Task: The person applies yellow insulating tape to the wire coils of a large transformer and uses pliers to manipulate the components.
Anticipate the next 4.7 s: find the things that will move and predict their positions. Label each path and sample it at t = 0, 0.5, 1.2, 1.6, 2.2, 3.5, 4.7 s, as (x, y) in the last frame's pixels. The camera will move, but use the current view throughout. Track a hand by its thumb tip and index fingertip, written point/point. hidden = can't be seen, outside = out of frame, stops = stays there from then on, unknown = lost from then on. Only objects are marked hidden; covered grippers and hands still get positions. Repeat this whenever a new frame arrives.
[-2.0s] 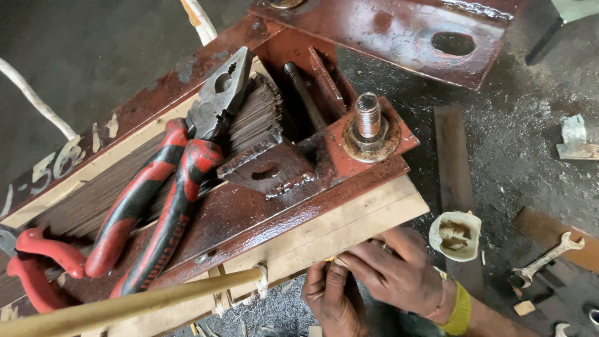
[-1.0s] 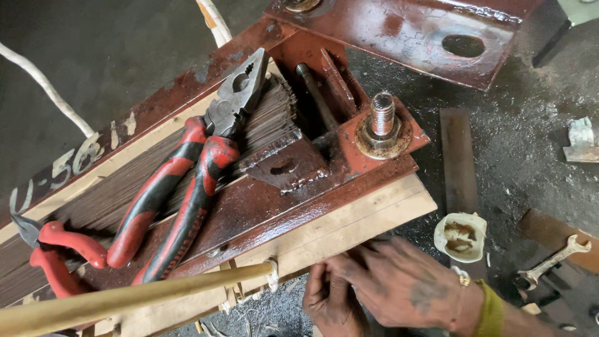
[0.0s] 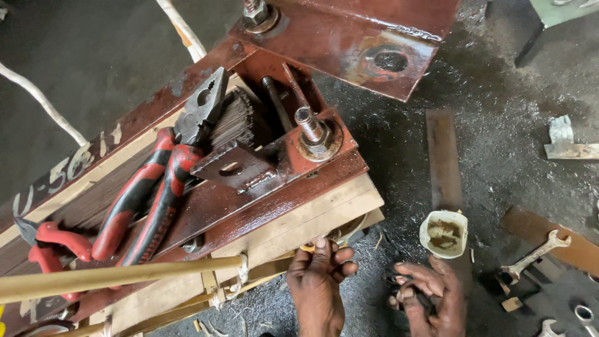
left hand: (320, 241)/(330, 241) (323, 256)/(329, 247) outside outside outside outside outside
right hand: (410, 287)/(436, 258) (454, 310)/(479, 283) unknown

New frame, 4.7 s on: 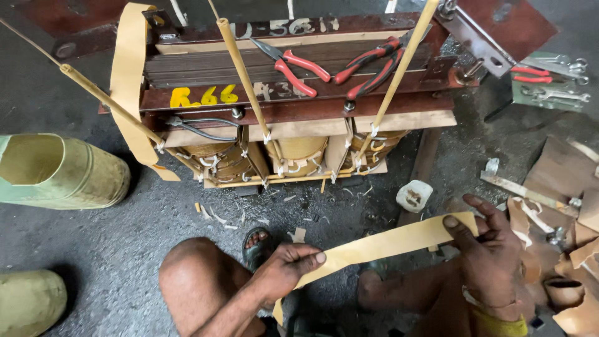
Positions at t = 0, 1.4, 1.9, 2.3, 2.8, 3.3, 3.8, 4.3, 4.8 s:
long yellow insulating tape strip: (374, 247) hidden (243, 63) stops
short piece of yellow insulating tape: hidden (433, 234) (430, 245) (449, 287) (435, 286) (429, 289) (425, 293) (434, 293) (436, 299)
left hand: (323, 256)/(328, 259) (230, 65)/(194, 9) (174, 62)/(143, 28) (409, 305)/(404, 297) (386, 262)/(383, 262) (365, 263)/(378, 261) (363, 264)/(370, 266) (361, 259)/(372, 265) (375, 273)/(361, 267)
right hand: (450, 217)/(465, 194) (448, 229)/(465, 203) (441, 241)/(459, 212) (486, 288)/(512, 262) (498, 316)/(511, 287) (494, 327)/(501, 311) (491, 331)/(493, 321) (502, 328)/(542, 300) (501, 321)/(510, 296)

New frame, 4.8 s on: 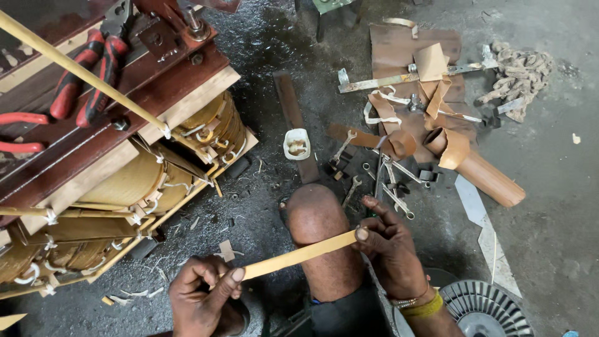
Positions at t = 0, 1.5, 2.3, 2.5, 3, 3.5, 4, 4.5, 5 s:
short piece of yellow insulating tape: (299, 256) (264, 301) (271, 233) (250, 236) (225, 240) (241, 223) (247, 220) (243, 196) (248, 199)
left hand: (234, 274)/(215, 281) (268, 302)/(266, 287) (221, 271)/(212, 251) (256, 243)/(257, 229) (220, 232)/(223, 233) (233, 209)/(236, 209) (238, 208)/(241, 208) (235, 194)/(237, 191) (243, 197)/(244, 188)
right hand: (357, 233)/(363, 200) (275, 300)/(259, 248) (293, 229)/(286, 154) (259, 236)/(233, 162) (308, 171)/(303, 152) (300, 170)/(303, 164) (303, 165)/(304, 158) (261, 181)/(256, 168) (246, 176)/(233, 166)

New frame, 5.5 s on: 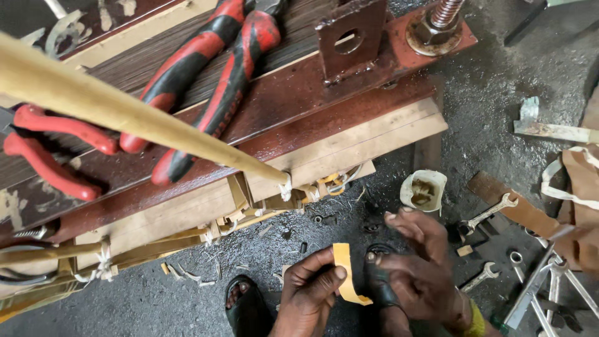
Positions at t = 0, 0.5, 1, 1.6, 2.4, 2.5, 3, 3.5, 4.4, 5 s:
short piece of yellow insulating tape: (346, 277) (351, 259) (329, 199) (322, 211) (347, 210) (350, 210) (334, 197) (330, 205) (244, 245) (277, 249)
left hand: (345, 274)/(346, 255) (334, 263)/(327, 247) (311, 225)/(285, 198) (300, 210)/(293, 191) (299, 208)/(298, 195) (307, 210)/(302, 195) (306, 202)/(291, 191) (305, 199)/(289, 192) (295, 197)/(295, 182) (289, 200)/(293, 179)
right hand: (383, 270)/(370, 269) (355, 265)/(356, 222) (339, 205)/(332, 190) (310, 210)/(306, 193) (322, 199)/(320, 188) (325, 198)/(322, 186) (346, 207)/(345, 192) (348, 226)/(349, 215) (321, 207)/(323, 181) (307, 193)/(330, 185)

